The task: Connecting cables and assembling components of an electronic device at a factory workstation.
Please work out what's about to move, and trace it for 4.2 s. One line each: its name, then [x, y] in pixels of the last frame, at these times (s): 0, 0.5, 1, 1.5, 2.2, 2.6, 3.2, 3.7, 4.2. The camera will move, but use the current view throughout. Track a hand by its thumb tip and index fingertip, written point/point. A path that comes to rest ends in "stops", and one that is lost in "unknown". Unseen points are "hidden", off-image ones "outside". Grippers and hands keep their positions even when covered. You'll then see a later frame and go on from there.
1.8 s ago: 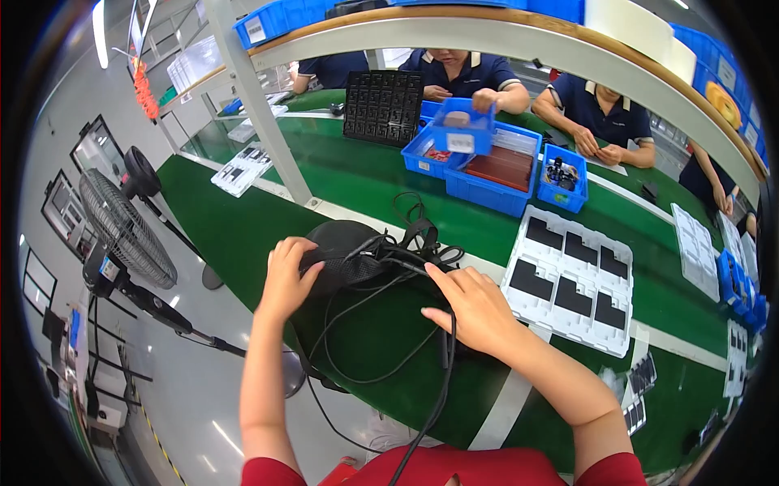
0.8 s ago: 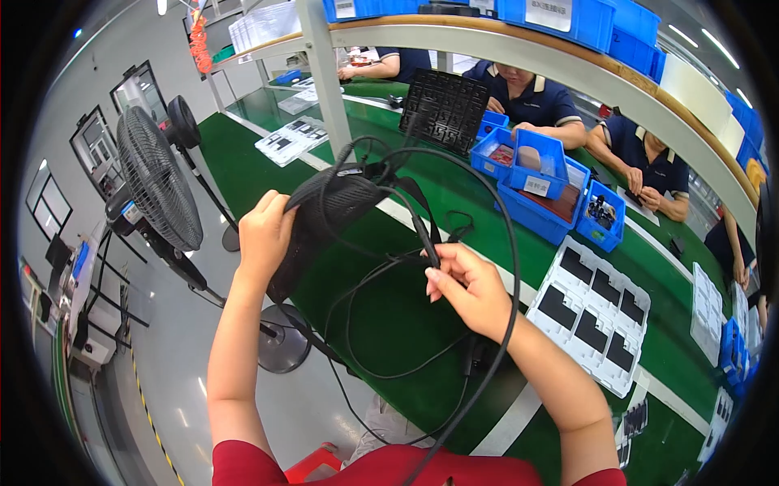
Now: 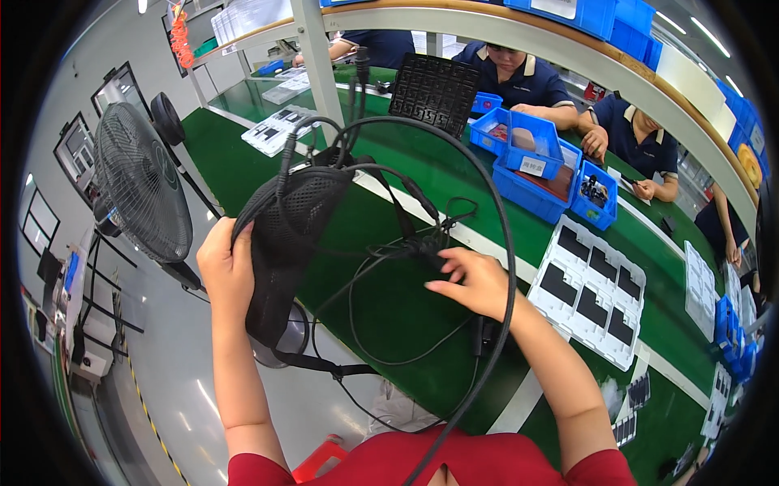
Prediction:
black mesh pouch with cables: [290, 237] [257, 255] [319, 246] [352, 216] [370, 217] [349, 228] stops
black strap-mounted camera with cable: [489, 335] [489, 335] [489, 335] [489, 335] [489, 335] [489, 335] [489, 335] [450, 353] [392, 375]
left hand: [247, 222]/[242, 229] [213, 243]/[218, 248] [290, 233]/[284, 232] [330, 203]/[317, 207] [347, 215]/[334, 214] [347, 276]/[336, 267] [224, 179]/[237, 185] [259, 127]/[238, 154] [363, 388]/[349, 353]
right hand: [437, 283]/[446, 257] [470, 208]/[474, 206] [538, 204]/[536, 209] [489, 269]/[496, 270] [446, 339]/[455, 312] [460, 328]/[459, 307] [509, 287]/[505, 276] [333, 353]/[323, 325] [351, 262]/[343, 246]

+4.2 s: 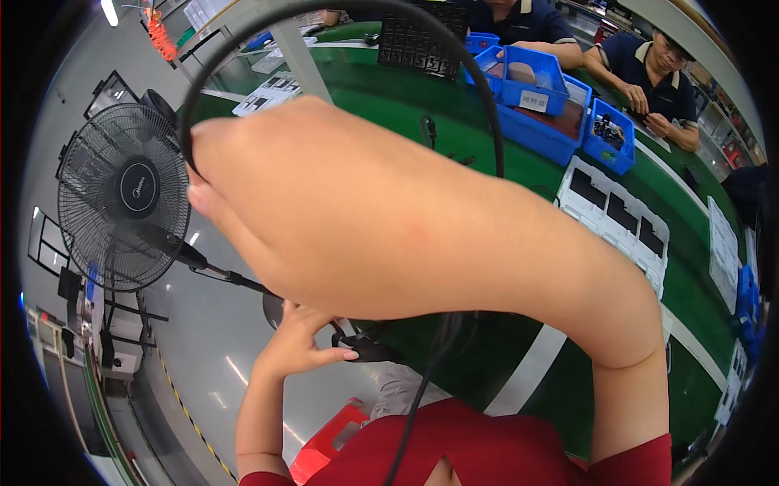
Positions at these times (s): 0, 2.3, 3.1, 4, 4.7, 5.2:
black mesh pouch with cables: [340, 184] [340, 184] [340, 184] [340, 184] [343, 192] [357, 185]
black strap-mounted camera with cable: [365, 349] [634, 353] [633, 400] [612, 372] [617, 335] [570, 287]
left hand: [355, 356]/[342, 319] [709, 117]/[696, 199] [746, 342]/[727, 343] [583, 243]/[570, 263] [362, 167]/[354, 140] [351, 172]/[337, 171]
right hand: [273, 225]/[266, 208] [703, 330]/[685, 298] [639, 433]/[643, 423] [638, 406]/[631, 410] [622, 386]/[605, 369] [507, 322]/[552, 262]

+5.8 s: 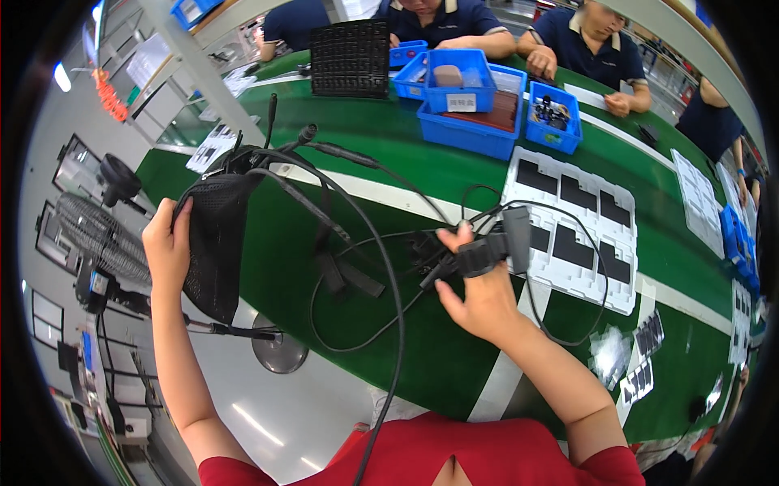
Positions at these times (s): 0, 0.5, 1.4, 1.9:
black mesh pouch with cables: [219, 237] [190, 331] [223, 378] [209, 369]
black strap-mounted camera with cable: [505, 243] [488, 231] [440, 187] [403, 185]
left hand: [186, 204]/[179, 210] [148, 308]/[142, 321] [188, 387]/[191, 405] [176, 378]/[175, 394]
right hand: [446, 288]/[464, 229] [450, 276]/[451, 228] [430, 231]/[432, 224] [382, 250]/[394, 217]

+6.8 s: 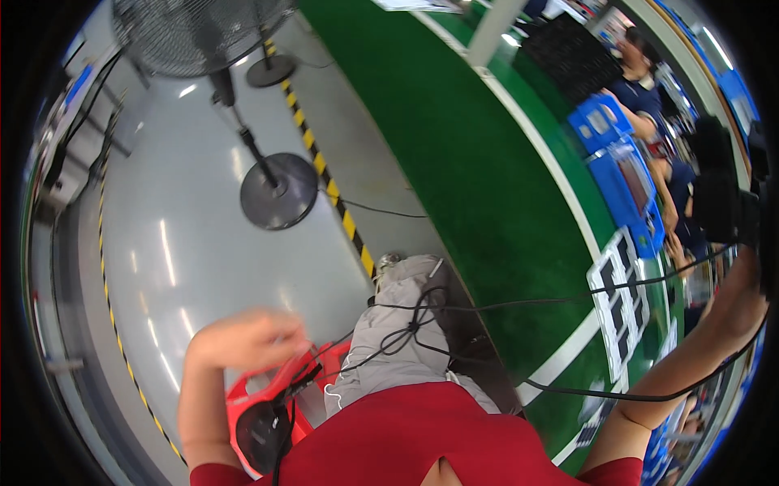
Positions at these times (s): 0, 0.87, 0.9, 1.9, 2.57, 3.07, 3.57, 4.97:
black strap-mounted camera with cable: hidden [649, 293] [649, 293] [603, 314] [660, 321] hidden hidden [638, 307]
black strap-mounted camera with cable: hidden [620, 304] [616, 302] [558, 338] [606, 317] [647, 284] [684, 246] [599, 336]
left hand: [309, 354]/[302, 356] [604, 314]/[629, 293] [605, 312]/[628, 289] [569, 335]/[574, 315] [350, 346]/[344, 337] [366, 347]/[376, 320] [405, 352]/[400, 339] [581, 278]/[608, 288]

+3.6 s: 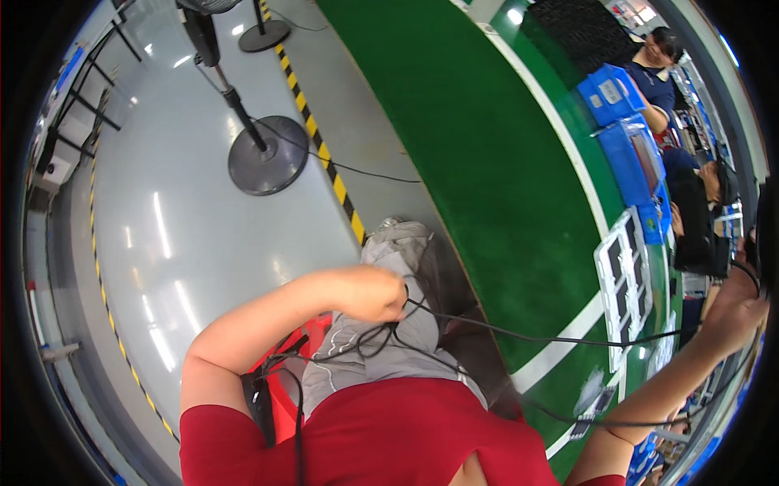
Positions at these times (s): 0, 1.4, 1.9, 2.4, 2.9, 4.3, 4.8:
black strap-mounted camera with cable: hidden [652, 295] [632, 293] [631, 300] [644, 259] hidden hidden
black strap-mounted camera with cable: [700, 237] [618, 325] [599, 327] [598, 318] [599, 302] hidden hidden
left hand: [393, 326]/[389, 310] [598, 254]/[626, 270] [578, 271]/[600, 278] [587, 270]/[612, 278] [573, 267]/[594, 249] [332, 215]/[322, 222] [144, 202]/[152, 219]

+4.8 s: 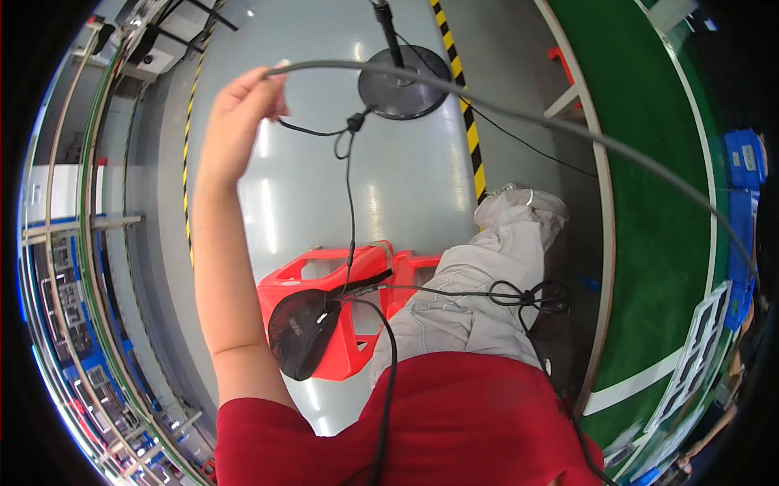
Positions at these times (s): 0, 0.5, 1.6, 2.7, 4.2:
black strap-mounted camera with cable: hidden hidden [701, 171] [526, 138] [422, 248]
black strap-mounted camera with cable: hidden [712, 306] hidden [710, 225] [710, 225]
left hand: [279, 76]/[285, 98] [208, 122]/[213, 154] [216, 92]/[258, 116] [494, 298]/[486, 277] [417, 265]/[423, 256]

